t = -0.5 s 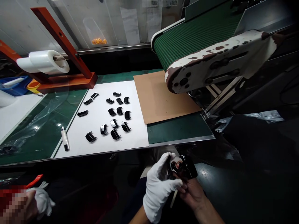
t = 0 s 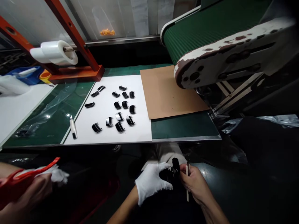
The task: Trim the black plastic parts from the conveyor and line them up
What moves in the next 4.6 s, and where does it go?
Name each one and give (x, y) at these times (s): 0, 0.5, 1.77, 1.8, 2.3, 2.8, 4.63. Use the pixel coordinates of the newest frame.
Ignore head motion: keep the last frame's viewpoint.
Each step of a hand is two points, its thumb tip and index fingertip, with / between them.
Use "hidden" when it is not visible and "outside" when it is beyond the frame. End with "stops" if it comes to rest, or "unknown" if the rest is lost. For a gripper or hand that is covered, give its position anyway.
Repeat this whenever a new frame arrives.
slim trimming knife: (188, 180) (180, 181) (194, 155) (194, 155) (189, 163) (194, 167) (234, 154)
glossy black plastic part: (167, 175) (164, 185) (157, 108) stops
glossy black plastic part: (176, 167) (168, 175) (176, 156) (176, 157) (169, 165) (166, 165) (165, 154)
black plastic sprue runner: (174, 174) (170, 182) (188, 154) (187, 154) (180, 164) (176, 162) (232, 145)
left hand: (173, 190)/(176, 171) (169, 201)/(170, 183) (184, 180)/(171, 139) (184, 180)/(172, 140) (175, 183)/(174, 145) (175, 179)/(170, 149) (176, 167)/(163, 135)
right hand: (173, 171)/(178, 176) (167, 180)/(170, 184) unknown

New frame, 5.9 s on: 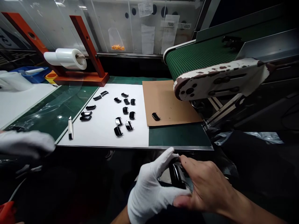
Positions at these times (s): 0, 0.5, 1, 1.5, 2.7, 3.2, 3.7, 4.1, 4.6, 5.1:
slim trimming knife: (186, 174) (184, 175) (182, 174) (182, 175) hidden hidden (201, 162) (196, 161) (207, 179) (197, 164)
glossy black plastic part: (156, 116) (156, 116) (156, 116) (156, 116) (156, 116) (157, 117) (170, 131) (183, 163) (184, 166) (191, 173)
glossy black plastic part: (176, 175) (174, 174) (172, 171) (171, 167) (142, 131) stops
left hand: (188, 196)/(176, 148) (188, 194)/(175, 150) (184, 190)/(171, 150) (187, 185)/(171, 149) (142, 138)/(145, 126) (161, 116)/(158, 110) (175, 140)/(166, 114) (191, 191)/(178, 137) (192, 195)/(184, 140) (200, 206)/(186, 143)
right hand: (175, 204)/(178, 168) (174, 200)/(177, 170) (173, 196)/(178, 173) (173, 188)/(182, 181) unknown

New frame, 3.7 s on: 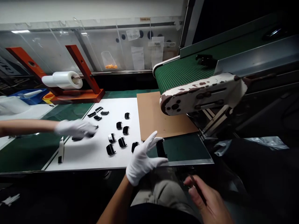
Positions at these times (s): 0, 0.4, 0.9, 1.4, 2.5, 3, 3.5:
slim trimming knife: (196, 187) (187, 190) (198, 218) (189, 194) (182, 194) (179, 193) (193, 212)
glossy black plastic part: (161, 149) (170, 199) (172, 203) (179, 216) (171, 203) (167, 194) (162, 191)
left hand: (167, 160)/(156, 131) outside/(163, 164) outside/(170, 167) outside/(170, 173) outside/(166, 169) (180, 221)/(164, 166) (172, 220)/(157, 166)
right hand: (185, 195)/(185, 188) outside/(183, 203) outside/(185, 220) outside/(185, 195) outside/(180, 194) (167, 223)/(179, 198) (168, 212)/(171, 198)

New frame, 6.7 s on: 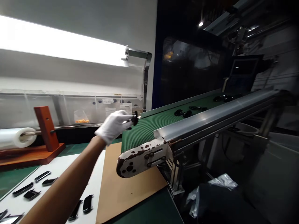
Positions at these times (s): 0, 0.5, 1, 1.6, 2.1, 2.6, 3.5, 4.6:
glossy black plastic part: (135, 118) hidden hidden outside outside outside outside outside

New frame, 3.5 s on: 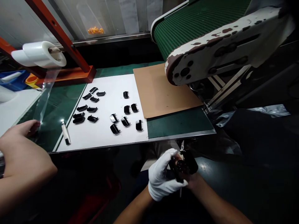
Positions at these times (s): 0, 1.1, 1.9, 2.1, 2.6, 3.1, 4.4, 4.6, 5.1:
slim trimming knife: (181, 180) (203, 172) (200, 157) (194, 157) (195, 166) (193, 169) (258, 144) (214, 150) (184, 159)
glossy black plastic part: (175, 168) (164, 172) (155, 110) stops
glossy black plastic part: (190, 162) (192, 166) (181, 158) (174, 160) (167, 160) (166, 168) (171, 158) (173, 158) (174, 170)
black plastic sprue runner: (181, 166) (185, 167) (192, 157) (185, 157) (176, 157) (174, 165) hidden hidden hidden
left hand: (185, 189)/(169, 155) (171, 180)/(171, 167) (179, 166)/(168, 127) (187, 180)/(173, 139) (177, 167)/(169, 142) (172, 174)/(167, 155) (180, 171)/(167, 140) (184, 174)/(168, 139) (186, 194)/(169, 149)
right hand: (177, 153)/(175, 161) (188, 165)/(189, 168) (190, 154)/(186, 163) (183, 156)/(182, 163) (188, 149)/(177, 150) (175, 160)/(174, 161) (258, 128)/(246, 126) (212, 148)/(200, 149) (174, 202)/(181, 167)

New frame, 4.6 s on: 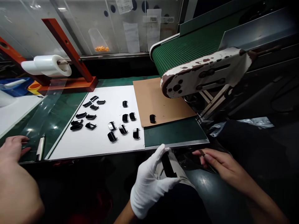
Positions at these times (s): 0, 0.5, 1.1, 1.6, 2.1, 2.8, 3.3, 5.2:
slim trimming knife: (206, 158) (178, 165) (173, 165) (174, 167) (173, 168) (187, 180) (188, 185) hidden
glossy black plastic part: (168, 165) (168, 175) (167, 179) (168, 180) (168, 178) (165, 173) (167, 177) (114, 110)
left hand: (178, 181)/(163, 146) (179, 199)/(164, 155) (176, 204)/(163, 156) (177, 202)/(163, 157) (176, 198)/(163, 157) (176, 196)/(159, 151) (177, 204)/(162, 154) (153, 128)/(155, 109)
right hand: (203, 156)/(194, 157) (167, 208)/(175, 174) (163, 208)/(172, 174) (168, 206)/(174, 173) (168, 201)/(175, 176) (170, 202)/(172, 176) (174, 194)/(175, 191) unknown

